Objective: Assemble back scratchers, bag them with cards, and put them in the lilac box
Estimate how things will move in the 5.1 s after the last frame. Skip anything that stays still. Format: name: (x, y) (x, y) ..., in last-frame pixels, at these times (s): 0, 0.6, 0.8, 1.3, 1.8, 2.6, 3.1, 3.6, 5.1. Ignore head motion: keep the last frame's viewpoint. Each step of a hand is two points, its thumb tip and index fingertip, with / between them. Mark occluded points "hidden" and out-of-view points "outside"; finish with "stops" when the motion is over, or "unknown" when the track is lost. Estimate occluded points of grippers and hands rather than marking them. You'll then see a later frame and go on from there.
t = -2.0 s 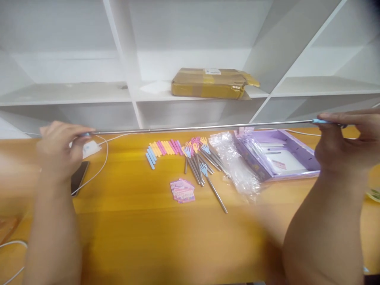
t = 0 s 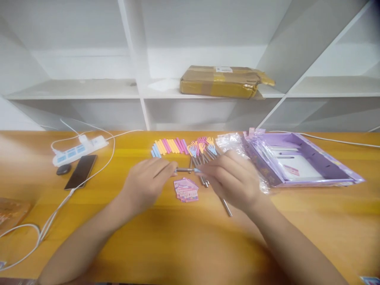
blue-handled telescopic back scratcher: (183, 170) (183, 170) (183, 170) (179, 169) (183, 155) (193, 127) (202, 127) (215, 129) (186, 167)
left hand: (170, 170)/(174, 169) (172, 172)/(173, 170) (173, 173)/(172, 171) (168, 171)/(167, 170) (140, 156)/(152, 154) (89, 125)/(90, 128) (98, 130)/(97, 129) (101, 134)/(104, 130) (170, 166)/(174, 163)
right hand: (203, 167)/(203, 170) (197, 173)/(203, 176) (195, 172)/(202, 178) (200, 168)/(198, 170) (224, 152)/(220, 155) (287, 119)/(296, 130) (295, 122)/(305, 120) (352, 131)/(325, 116) (223, 166)/(213, 166)

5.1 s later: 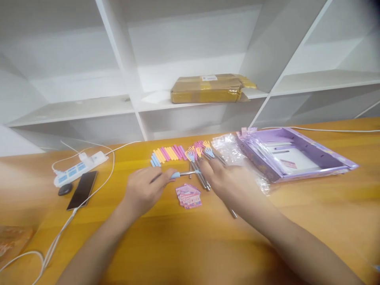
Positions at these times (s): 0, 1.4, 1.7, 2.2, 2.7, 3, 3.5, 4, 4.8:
blue-handled telescopic back scratcher: (184, 174) (179, 136) (192, 132) (194, 135) (203, 142) (191, 155) (183, 182) (183, 179) (185, 182)
right hand: (219, 169)/(210, 170) (283, 119)/(275, 122) (287, 118)/(282, 117) (288, 121)/(283, 121) (274, 125)/(271, 128) (231, 144)/(224, 146) (206, 180)/(193, 178) (191, 180)/(191, 180) (248, 163)/(248, 155)

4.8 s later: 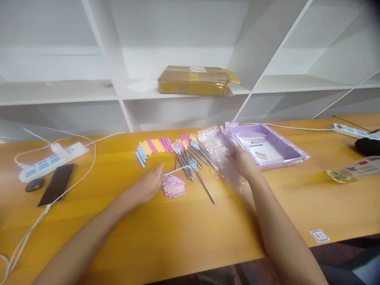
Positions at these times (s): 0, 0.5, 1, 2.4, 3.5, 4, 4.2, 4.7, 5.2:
blue-handled telescopic back scratcher: (170, 173) (176, 180) (186, 187) (189, 200) (172, 174) (165, 169) stops
clear plastic bag: hidden (203, 136) (185, 174) (139, 142) (144, 145) (146, 149) (148, 154) (152, 155) (159, 158)
left hand: (166, 177)/(168, 167) (179, 184)/(184, 187) (192, 203)/(186, 206) (165, 167)/(166, 171) (173, 175)/(173, 177) (166, 167)/(163, 165) (166, 167)/(166, 169) (170, 171)/(171, 173) (175, 176)/(178, 181)
right hand: (228, 156)/(228, 148) (206, 159)/(205, 161) (193, 182)/(187, 191) (185, 194)/(188, 207) (182, 187)/(179, 193) (180, 190)/(179, 196) (178, 194)/(178, 201) (179, 190)/(180, 192) (179, 193)/(181, 186)

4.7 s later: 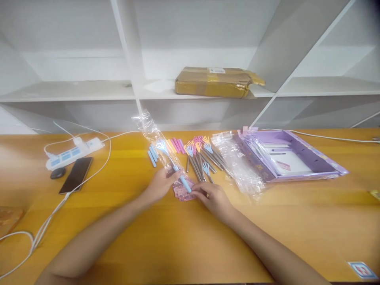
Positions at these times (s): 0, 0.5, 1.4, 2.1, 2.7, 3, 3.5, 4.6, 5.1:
blue-handled telescopic back scratcher: (176, 169) (179, 168) (180, 164) (190, 172) (188, 167) (190, 169) (191, 177) (162, 224) (162, 224)
clear plastic bag: (165, 154) (171, 157) (174, 158) (186, 166) (185, 160) (187, 164) (189, 169) (162, 215) (165, 228)
left hand: (183, 172)/(182, 174) (187, 177)/(190, 182) (192, 183)/(193, 183) (195, 190)/(196, 185) (197, 196)/(196, 189) (197, 200)/(199, 190) (198, 208)/(201, 197) (154, 176)/(150, 167) (158, 180)/(160, 184)
right hand: (190, 192)/(191, 194) (190, 195)/(193, 188) (193, 200)/(189, 196) (194, 198)/(194, 199) (197, 192)/(199, 186) (194, 196)/(194, 200) (197, 202)/(193, 214) (182, 206)/(186, 203) (191, 190)/(191, 187)

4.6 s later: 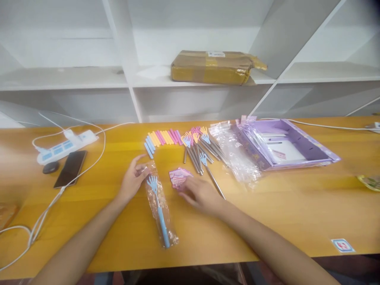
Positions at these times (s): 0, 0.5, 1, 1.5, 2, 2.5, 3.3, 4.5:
blue-handled telescopic back scratcher: (160, 211) (160, 211) (161, 230) (161, 221) (160, 224) (161, 223) (159, 225) (164, 212)
clear plastic bag: (159, 205) (162, 217) (166, 224) (166, 222) (165, 224) (165, 222) (164, 223) (167, 211)
pink printed card: hidden (185, 180) (166, 168) (164, 170) (162, 172) (162, 176) (159, 180) (170, 171)
left hand: (151, 168)/(147, 159) (155, 171)/(157, 175) (162, 170)/(170, 173) (160, 171)/(167, 173) (159, 171)/(168, 173) (158, 169)/(164, 172) (158, 167)/(166, 167) (170, 184)/(173, 179)
right hand: (180, 196)/(183, 193) (188, 181)/(188, 178) (172, 170)/(168, 170) (170, 172)/(169, 169) (168, 175)/(165, 173) (168, 177)/(162, 173) (167, 183)/(163, 175) (175, 170)/(172, 168)

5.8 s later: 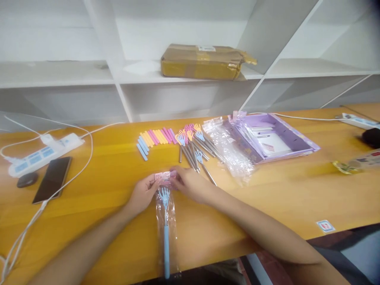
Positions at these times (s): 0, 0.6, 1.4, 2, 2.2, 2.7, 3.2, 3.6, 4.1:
blue-handled telescopic back scratcher: (166, 229) (249, 135) (253, 139) (257, 139) stops
clear plastic bag: (167, 223) (252, 128) (251, 136) (256, 137) stops
pink printed card: (163, 178) (271, 91) (237, 118) (242, 117) stops
metal rod with blue claw: (208, 173) (208, 173) (208, 173) (208, 173) (212, 175) (217, 174) (216, 174) (216, 174) hidden
blue handle sleeve: (142, 152) (142, 152) (142, 152) (142, 152) (142, 152) (142, 152) (139, 154) (140, 153) (119, 151)
left hand: (162, 179)/(165, 178) (154, 175)/(158, 167) (160, 179)/(166, 178) (153, 176)/(156, 177) (141, 169)/(143, 169) (137, 143)/(130, 143) (139, 149)/(130, 146) (141, 150)/(132, 149) (125, 147)/(126, 150)
right hand: (171, 181)/(169, 177) (241, 141)/(240, 147) (269, 126)/(260, 129) (203, 165)/(213, 170) (204, 170)/(214, 174) (206, 166)/(211, 171) (206, 165)/(214, 170) (207, 164)/(215, 168) unknown

